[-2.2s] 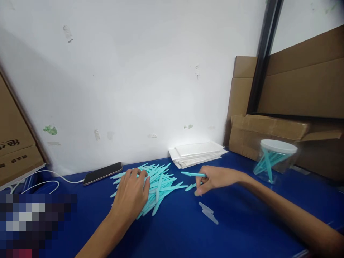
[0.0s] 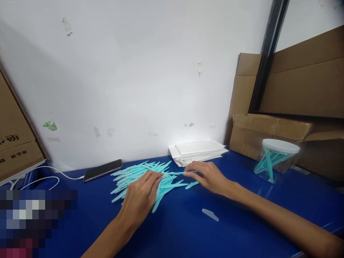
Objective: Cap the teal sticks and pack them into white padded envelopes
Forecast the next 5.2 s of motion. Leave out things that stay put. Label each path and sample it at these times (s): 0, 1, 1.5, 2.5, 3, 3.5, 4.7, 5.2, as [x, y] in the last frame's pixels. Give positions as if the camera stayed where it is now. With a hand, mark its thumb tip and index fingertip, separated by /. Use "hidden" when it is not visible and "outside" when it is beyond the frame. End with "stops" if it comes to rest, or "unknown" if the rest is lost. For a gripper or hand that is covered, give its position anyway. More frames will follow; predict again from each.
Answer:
teal stick: [177, 173] [177, 177] [176, 185] hidden hidden hidden hidden hidden
clear plastic cap: [164, 173] [166, 177] [170, 187] hidden hidden hidden hidden hidden
teal stick: [194, 184] [194, 184] [194, 184] [193, 184] [193, 182] [191, 182] [184, 186] [185, 194]
clear plastic cap: [210, 214] [210, 214] [210, 214] [210, 214] [210, 214] [196, 212] [173, 185] [175, 186]
left hand: [159, 179]/[164, 176] [164, 180]/[167, 179] [168, 189]/[172, 188] [148, 176]/[148, 175] [190, 218]/[207, 201] [188, 213]/[201, 212] [166, 187]/[176, 183] [174, 196]/[184, 194]
right hand: [187, 175]/[184, 174] [186, 178]/[183, 178] [186, 183]/[183, 182] [195, 185]/[196, 181] [196, 183]/[199, 183] [194, 185]/[200, 184] [186, 188]/[191, 195] [185, 197]/[188, 207]

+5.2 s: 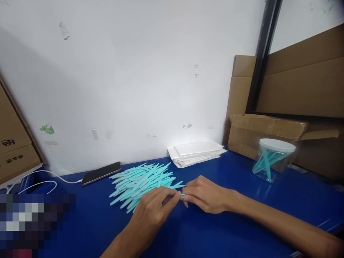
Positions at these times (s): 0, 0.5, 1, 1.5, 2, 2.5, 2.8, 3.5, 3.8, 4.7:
teal stick: [183, 196] [184, 187] hidden hidden hidden hidden hidden hidden hidden hidden
left hand: [173, 198]/[182, 196] [168, 190]/[176, 187] [139, 174]/[139, 175] [142, 173]/[140, 177] [141, 174]/[136, 181] [112, 187]/[110, 189] [108, 185]/[107, 189] stops
right hand: [184, 199]/[187, 209] [186, 192]/[192, 192] [188, 172]/[193, 176] [188, 174]/[192, 179] [189, 170]/[193, 176] stops

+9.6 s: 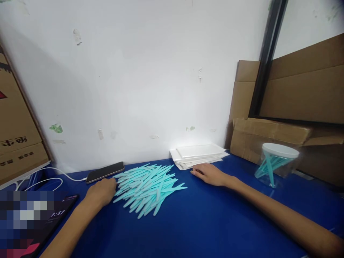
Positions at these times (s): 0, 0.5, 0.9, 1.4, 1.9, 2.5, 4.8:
white padded envelope: [200, 150] [200, 150] [200, 150] [200, 150] [200, 150] [200, 150] [125, 169]
left hand: [114, 184]/[113, 188] [114, 185]/[113, 189] [114, 185]/[113, 189] [114, 186]/[113, 189] [115, 174]/[114, 179] [157, 184]/[156, 178] [112, 171]/[122, 156]
right hand: [193, 172]/[196, 177] [193, 172]/[196, 177] [192, 173]/[195, 177] [193, 173]/[195, 177] [192, 173]/[196, 177] [192, 172]/[195, 177] [165, 207]/[152, 182]

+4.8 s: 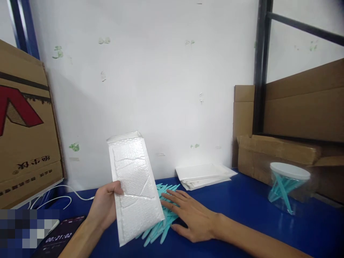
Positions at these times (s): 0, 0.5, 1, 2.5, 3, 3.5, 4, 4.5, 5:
white padded envelope: [135, 188] [134, 192] [132, 196] [141, 193] [141, 194] [137, 192] [133, 198] [127, 209] [124, 213]
bunch of teal sticks: hidden hidden [177, 208] [184, 177] [187, 175] [187, 181] [185, 183] [183, 185] [180, 188]
right hand: [174, 232]/[161, 204] [177, 218]/[168, 203] [178, 220]/[176, 205] [192, 179]/[192, 186] [190, 177]/[192, 185] [189, 183]/[187, 188] [188, 185]/[188, 193] [187, 188]/[184, 193] [185, 193]/[180, 195]

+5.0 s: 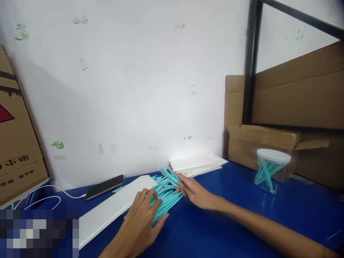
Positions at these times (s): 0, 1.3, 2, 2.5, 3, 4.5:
bunch of teal sticks: [172, 178] [170, 179] [169, 187] [168, 190] [167, 188] [174, 184]
left hand: [164, 212]/[164, 204] [155, 199]/[156, 198] [157, 202]/[164, 197] [159, 203]/[163, 202] [154, 195]/[152, 181] [159, 209]/[159, 211]
right hand: [177, 183]/[172, 186] [177, 185]/[174, 189] [176, 190]/[176, 195] [170, 208]/[169, 189] [184, 194]/[178, 195] [187, 191]/[179, 186]

